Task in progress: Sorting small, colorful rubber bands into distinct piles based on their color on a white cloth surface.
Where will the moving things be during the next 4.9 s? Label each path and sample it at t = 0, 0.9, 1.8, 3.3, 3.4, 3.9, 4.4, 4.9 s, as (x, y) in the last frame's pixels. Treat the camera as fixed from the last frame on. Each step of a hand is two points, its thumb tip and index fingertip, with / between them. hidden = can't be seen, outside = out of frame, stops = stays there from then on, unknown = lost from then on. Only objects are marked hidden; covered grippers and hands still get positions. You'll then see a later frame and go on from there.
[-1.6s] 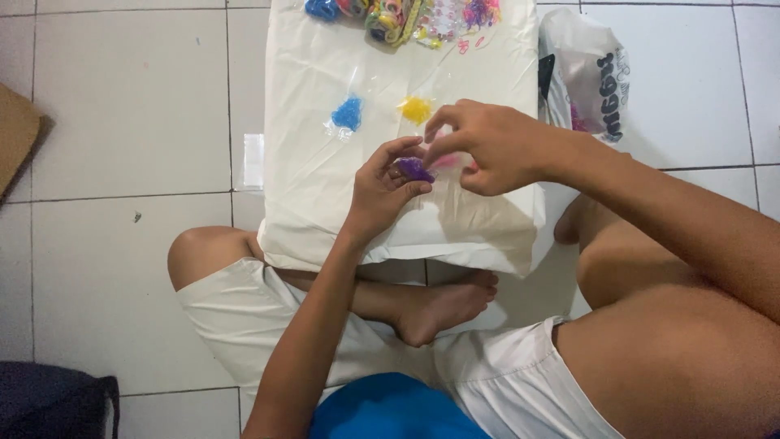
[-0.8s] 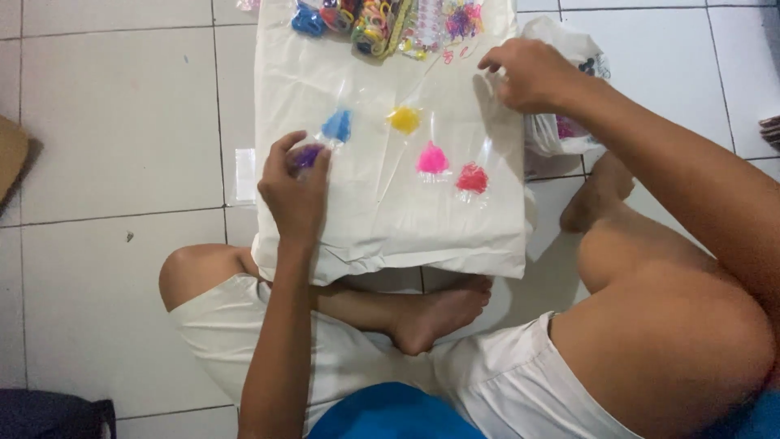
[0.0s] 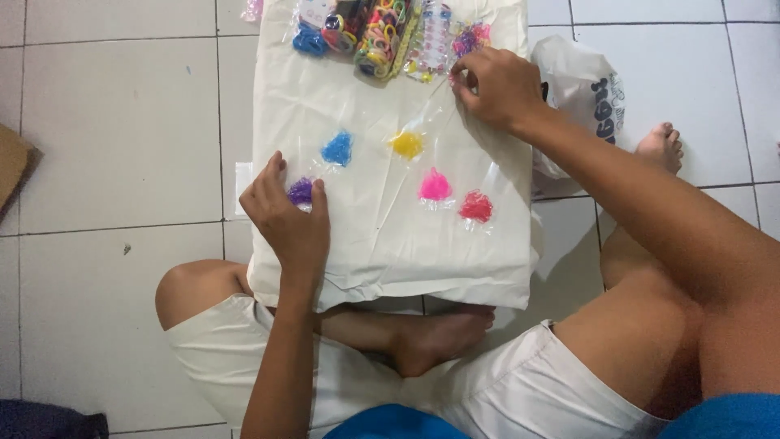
small bag of purple rubber bands: (301, 191) (316, 181) stops
left hand: (316, 187)/(281, 153) (369, 186)/(356, 163) (443, 189)/(422, 159) (442, 190)/(427, 163) (443, 190)/(427, 164) (442, 191)/(427, 166) (440, 190)/(424, 163) (466, 217)/(451, 177)
right hand: (461, 80)/(461, 74) (469, 93)/(466, 91) (464, 134)/(456, 133) (480, 80)/(476, 75) (478, 80)/(476, 76) (460, 82)/(468, 75) (465, 94)/(470, 92) (465, 104)/(466, 102)

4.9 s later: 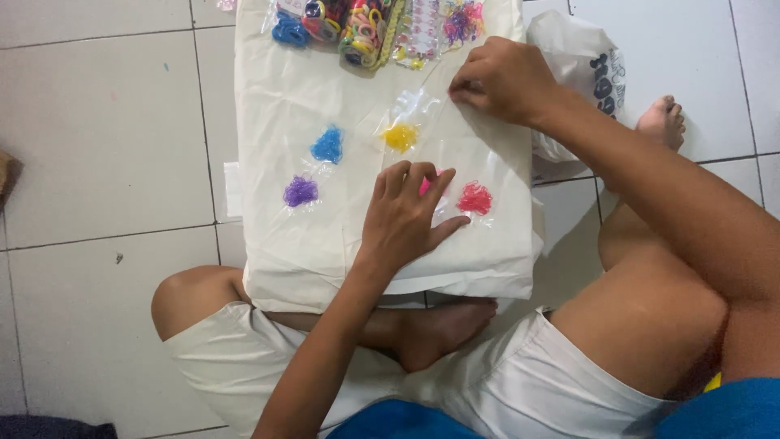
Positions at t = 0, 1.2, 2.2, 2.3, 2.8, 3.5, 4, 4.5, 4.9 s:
small bag of red rubber bands: (475, 199) (474, 199) (471, 177) stops
right hand: (460, 90)/(461, 88) (516, 161)/(489, 162) (495, 46)/(490, 19) (492, 37)/(489, 20) (493, 27)/(497, 29) (485, 29)/(491, 29) (488, 77)/(482, 76) (472, 66)/(463, 56) (461, 46)/(464, 38)

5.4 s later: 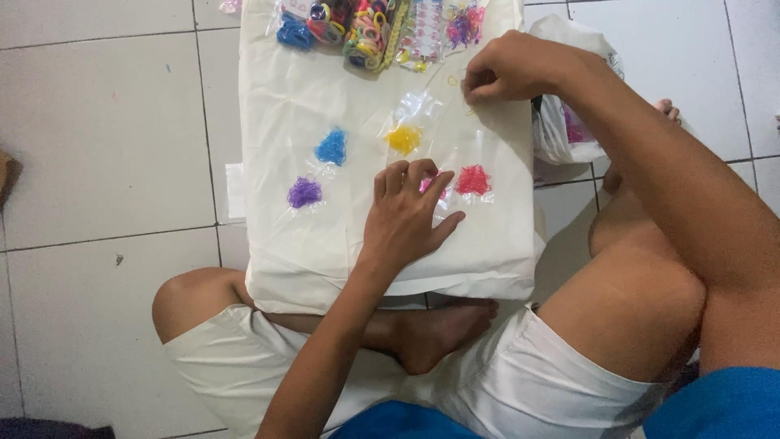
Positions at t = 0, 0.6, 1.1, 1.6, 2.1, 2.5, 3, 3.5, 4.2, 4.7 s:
left hand: (457, 209)/(446, 173) (457, 210)/(446, 173) (456, 208)/(445, 171) (415, 172)/(378, 145) (411, 174)/(382, 148) (411, 175)/(382, 150) (409, 174)/(382, 151) (408, 167)/(371, 141) (403, 152)/(396, 107) (405, 150)/(405, 109)
right hand: (483, 98)/(475, 93) (461, 82)/(455, 77) (480, 111)/(470, 108) (482, 115)/(471, 111) (490, 130)/(472, 107) (479, 120)/(472, 111) (479, 125)/(471, 113) (479, 118)/(474, 116) (455, 97)/(449, 90) (438, 104)/(434, 95)

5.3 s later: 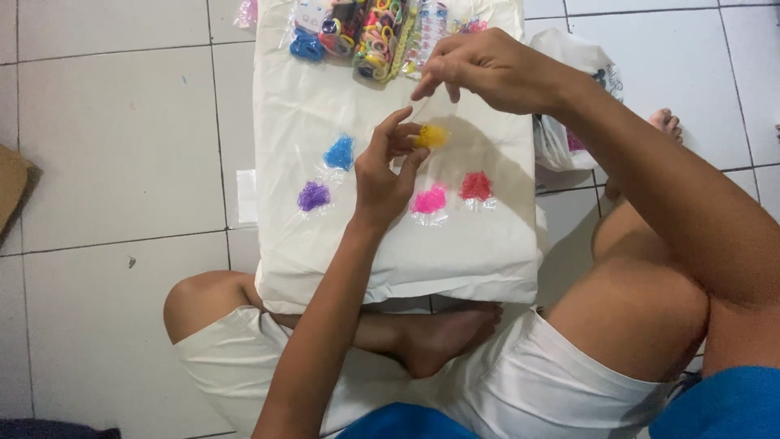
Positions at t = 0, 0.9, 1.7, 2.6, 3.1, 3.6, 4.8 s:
small bag of yellow rubber bands: (429, 135) (428, 143) (387, 194) stops
left hand: (424, 155)/(409, 109) (427, 156)/(415, 115) (382, 198)/(364, 162) (382, 199)/(367, 163) (383, 200)/(368, 166) (384, 199)/(370, 168) (380, 199)/(365, 173)
right hand: (434, 76)/(424, 97) (471, 114)/(443, 119) (504, 52)/(500, 17) (487, 56)/(484, 28) (478, 45)/(488, 42) (498, 65)/(499, 52) (497, 89)/(488, 71)

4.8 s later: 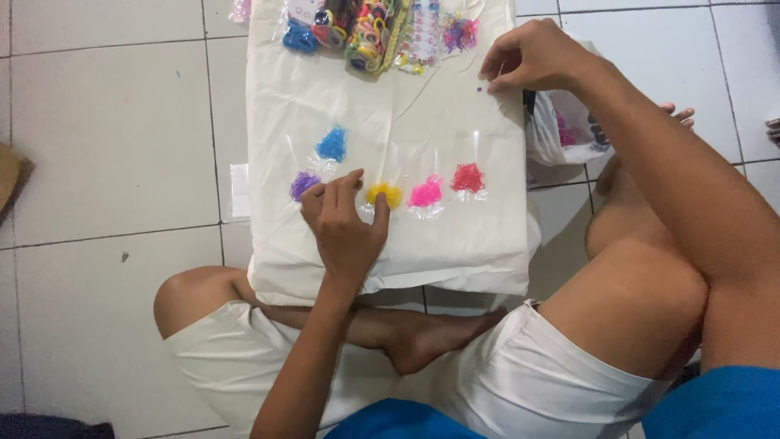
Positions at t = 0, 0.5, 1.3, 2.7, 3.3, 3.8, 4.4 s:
small bag of purple rubber bands: (303, 185) (303, 185) (270, 171) (376, 172) (354, 169) stops
left hand: (378, 198)/(364, 172) (378, 198)/(363, 171) (289, 173)/(274, 163) (387, 181)/(374, 154) (368, 173)/(352, 147) stops
right hand: (496, 90)/(487, 72) (492, 98)/(487, 92) (469, 106)/(461, 95) (428, 90)/(416, 85) (483, 56)/(480, 33) (479, 46)/(477, 40) (480, 89)/(471, 70)

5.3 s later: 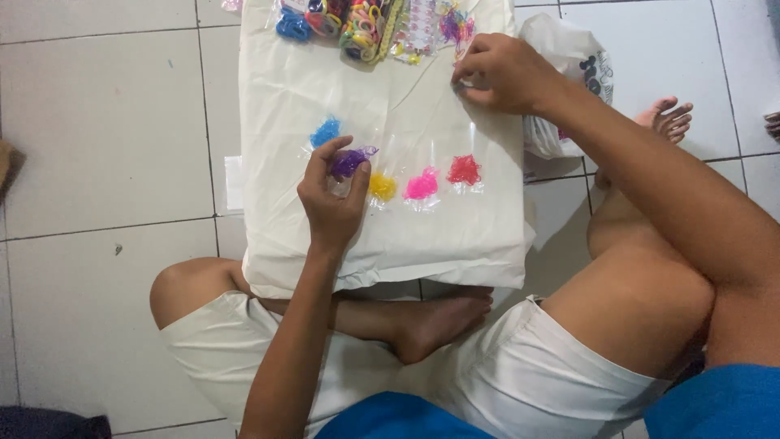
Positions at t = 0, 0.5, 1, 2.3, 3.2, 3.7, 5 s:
small bag of purple rubber bands: (349, 161) (306, 165) (282, 181) hidden (294, 187) stops
small bag of blue rubber bands: (325, 132) (325, 132) (325, 132) (334, 128) (364, 131) (364, 132) (355, 131)
left hand: (365, 168)/(348, 141) (320, 159)/(296, 140) (300, 174)/(283, 171) (344, 141)/(318, 118) (373, 134)/(360, 109) (375, 135)/(357, 107) (365, 135)/(344, 102)
right hand: (469, 89)/(460, 80) (472, 90)/(462, 84) (471, 86)/(464, 76) (491, 55)/(493, 43) (465, 64)/(459, 55) (461, 63)/(462, 58) (472, 85)/(469, 84)

